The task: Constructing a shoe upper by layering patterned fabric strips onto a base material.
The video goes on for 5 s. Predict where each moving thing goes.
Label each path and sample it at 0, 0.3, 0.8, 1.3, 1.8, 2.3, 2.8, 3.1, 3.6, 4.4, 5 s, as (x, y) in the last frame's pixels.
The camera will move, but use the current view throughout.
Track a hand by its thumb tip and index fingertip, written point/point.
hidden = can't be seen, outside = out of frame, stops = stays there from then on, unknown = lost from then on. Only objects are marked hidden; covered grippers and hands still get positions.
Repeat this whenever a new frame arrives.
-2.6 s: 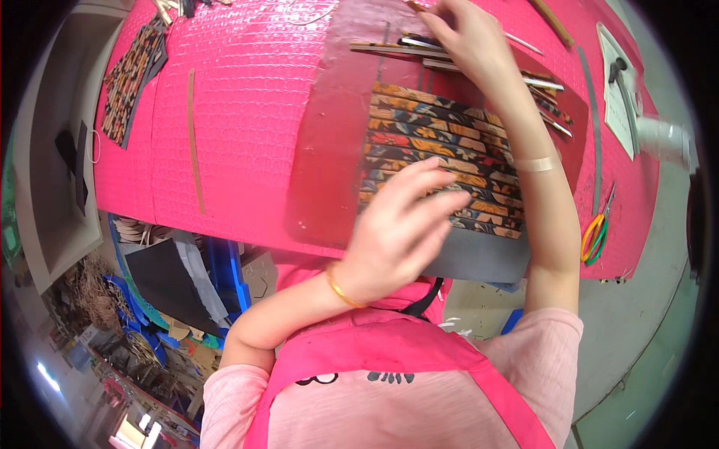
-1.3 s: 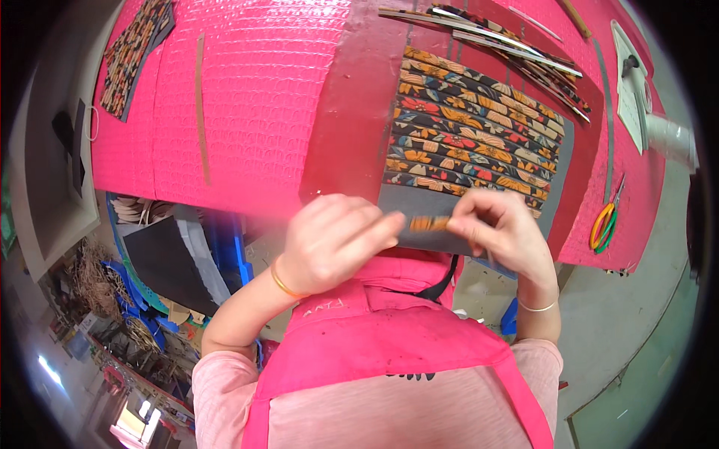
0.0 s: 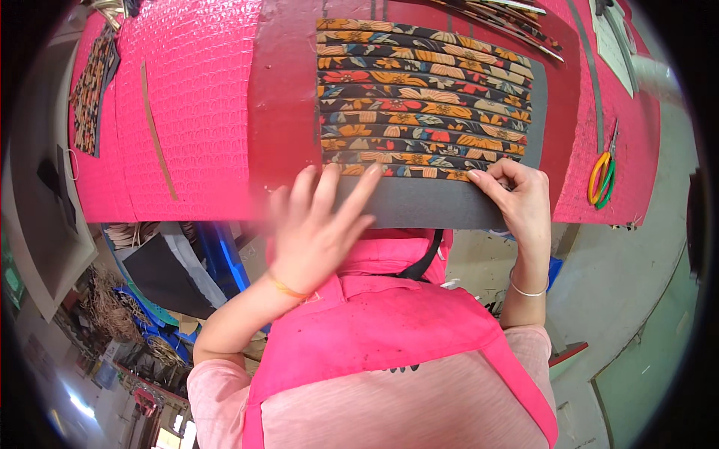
floral fabric strip: (410, 172) (416, 173) (416, 173) (419, 154) stops
floral fabric strip: hidden hidden hidden outside (432, 66) (442, 93) (443, 137) (418, 199) (404, 166) stops
left hand: (367, 223)/(377, 175) (430, 223)/(447, 172) (474, 211)/(503, 176) (427, 172)/(449, 130) (361, 92)/(373, 82) (367, 123)/(381, 111) (355, 159)/(363, 145) (346, 232)/(349, 213) (326, 219)/(331, 192) (326, 209)/(334, 185) (436, 208)/(452, 159)
right hand: (474, 174)/(490, 183) (506, 177)/(514, 187) (535, 249)/(528, 243) outside (412, 64)/(417, 54) (399, 108)/(389, 102) (571, 98)/(562, 95) (400, 197)/(404, 191) (368, 163)/(380, 158) (464, 166)/(482, 171) (499, 172)/(511, 178)

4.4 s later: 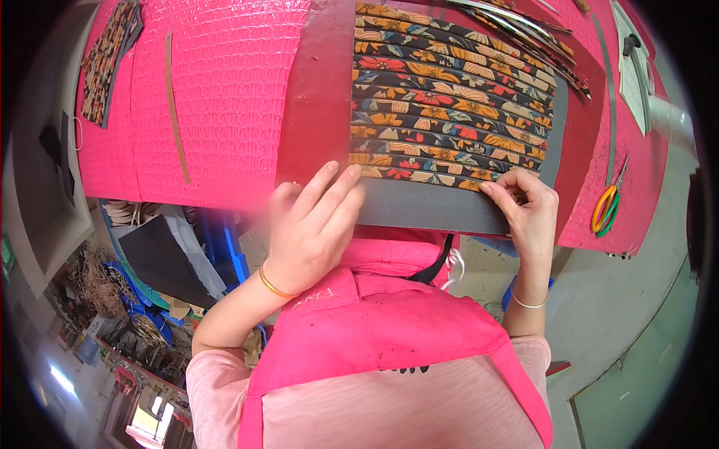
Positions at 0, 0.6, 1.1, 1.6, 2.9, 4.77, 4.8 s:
floral fabric strip: hidden hidden hidden outside (434, 218) (435, 188) (434, 188)
left hand: (348, 212)/(360, 189) (453, 221)/(476, 177) (492, 220)/(517, 187) (424, 159)/(441, 135) (360, 240)/(369, 217) (472, 241)/(498, 196) (469, 237)/(497, 196)
right hand: (483, 184)/(500, 190) (513, 193)/(523, 199) (507, 293)/(501, 282) outside (433, 222)/(441, 223) (515, 198)/(528, 206) (520, 198)/(532, 206)

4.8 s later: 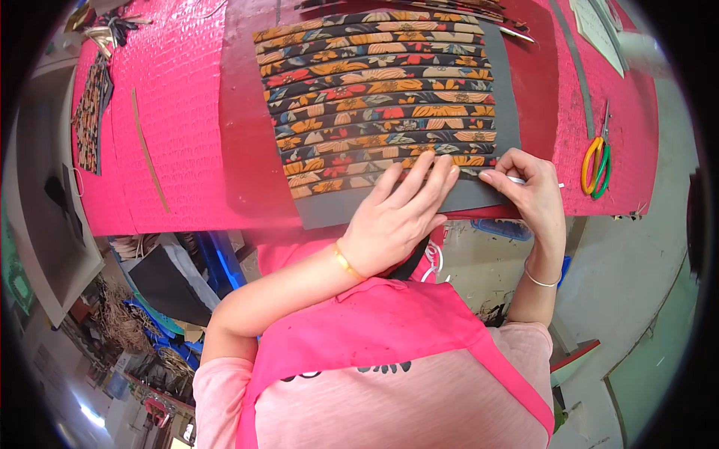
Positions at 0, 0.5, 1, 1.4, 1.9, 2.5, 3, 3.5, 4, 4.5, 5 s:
grey base sheet with floral strips: (384, 114) (384, 114) (377, 83) (377, 77) stops
floral fabric strip: (385, 178) (386, 179) (394, 150) stops
floral fabric strip: hidden hidden outside outside (367, 120) (397, 153) (368, 178) (368, 166) (377, 164) (388, 165) (394, 165)
left hand: (435, 223)/(452, 172) (456, 204)/(484, 168) (390, 146)/(400, 108) (321, 115)/(337, 96) (320, 130)/(333, 121) (346, 172)/(343, 161) (335, 227)/(326, 207) (315, 222)/(316, 192) (307, 224)/(317, 198) (326, 219)/(326, 182) (404, 213)/(413, 159)
right hand: (488, 171)/(505, 178) (505, 285)/(481, 263) (338, 3)/outside (342, 15)/(332, 0) (348, 133)/(330, 116) (380, 150)/(374, 148) (383, 183)/(381, 167) (335, 162)/(356, 172) (369, 168)/(407, 170) (439, 162)/(459, 163) (484, 157)/(501, 167)

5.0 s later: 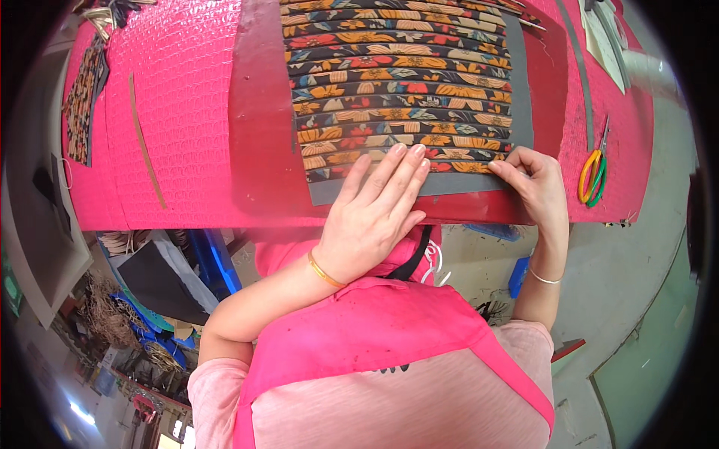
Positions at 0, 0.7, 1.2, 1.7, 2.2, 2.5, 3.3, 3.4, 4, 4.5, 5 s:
floral fabric strip: hidden hidden outside (397, 110) (415, 127) (420, 129) (389, 186) (390, 181) (398, 181) (408, 178) (411, 174)
left hand: (413, 215)/(428, 163) (473, 209)/(496, 167) (392, 156)/(402, 112) (345, 125)/(361, 114) (356, 155)/(366, 142) (361, 159)/(364, 147) (341, 237)/(339, 201) (339, 232)/(340, 197) (320, 228)/(333, 197) (365, 228)/(368, 185) (417, 215)/(437, 173)
right hand: (492, 164)/(507, 175) (502, 282)/(466, 274) outside (380, 120)/(363, 104) (385, 145)/(380, 137) (382, 147)/(379, 144) (379, 178)/(388, 184) (365, 178)/(376, 183) (427, 177)/(459, 178) (451, 174)/(473, 177) (492, 172)/(506, 180)

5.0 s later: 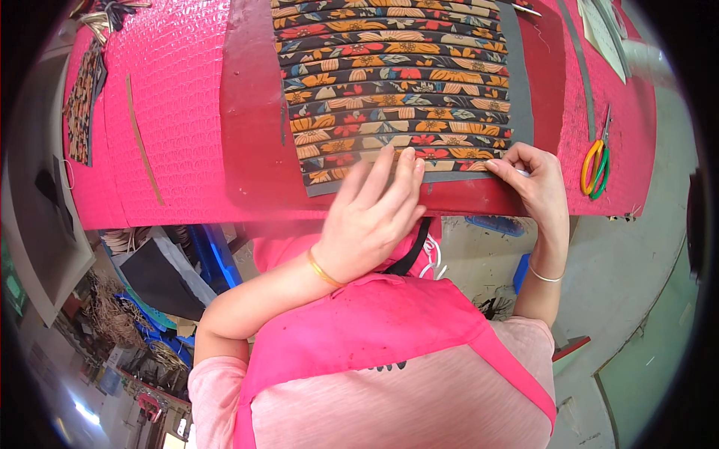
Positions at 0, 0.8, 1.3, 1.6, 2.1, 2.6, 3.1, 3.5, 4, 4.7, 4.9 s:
grey base sheet with floral strips: (400, 90) (403, 92) (390, 90) (386, 94) (379, 79) stops
white marking pen: outside outside outside outside (552, 4) (478, 144) (440, 169) (451, 179) (412, 207) stops
left hand: (413, 209)/(431, 164) (473, 200)/(494, 161) (363, 197)/(392, 164) (369, 163)/(391, 117) (390, 156)/(407, 108) (362, 159)/(374, 119) (148, 142)/(139, 146) (155, 133)/(151, 136) (317, 196)/(330, 168) stops
right hand: (490, 164)/(505, 171) (500, 260)/(488, 252) (508, 179)/(503, 152) outside (547, 1)/outside (460, 126)/(443, 128) (413, 152)/(406, 160) (422, 162)/(418, 163) (363, 195)/(366, 194) (360, 191)/(364, 192) (366, 187)/(372, 191)

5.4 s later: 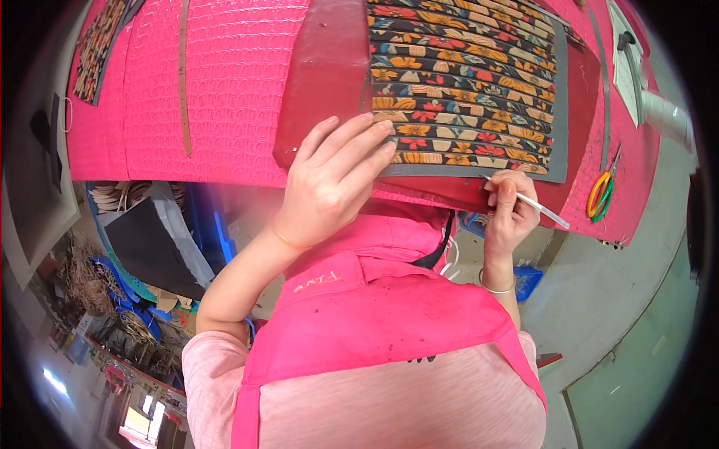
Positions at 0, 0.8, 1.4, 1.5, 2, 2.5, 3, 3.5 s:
grey base sheet with floral strips: (465, 85) (465, 85) (424, 96) (421, 101) (406, 94) (400, 100) (403, 101) hidden
white marking pen: (528, 201) (524, 199) outside outside hidden hidden hidden hidden
yellow and green scissors: (603, 187) (603, 187) (603, 187) (603, 187) (603, 188) (608, 221) (497, 272) (498, 272)
left hand: (365, 170)/(387, 148) (358, 166)/(386, 146) (380, 202)/(421, 163) (363, 208)/(405, 171) (405, 214)/(445, 188) (437, 208)/(468, 194) (453, 204)/(480, 194) unknown
right hand: (502, 178)/(493, 181) (493, 171)/(488, 178) (556, 6)/(557, 1) outside (595, 190)/(611, 188) (597, 229)/(616, 215) (530, 315)/(483, 253) (526, 313)/(484, 254)

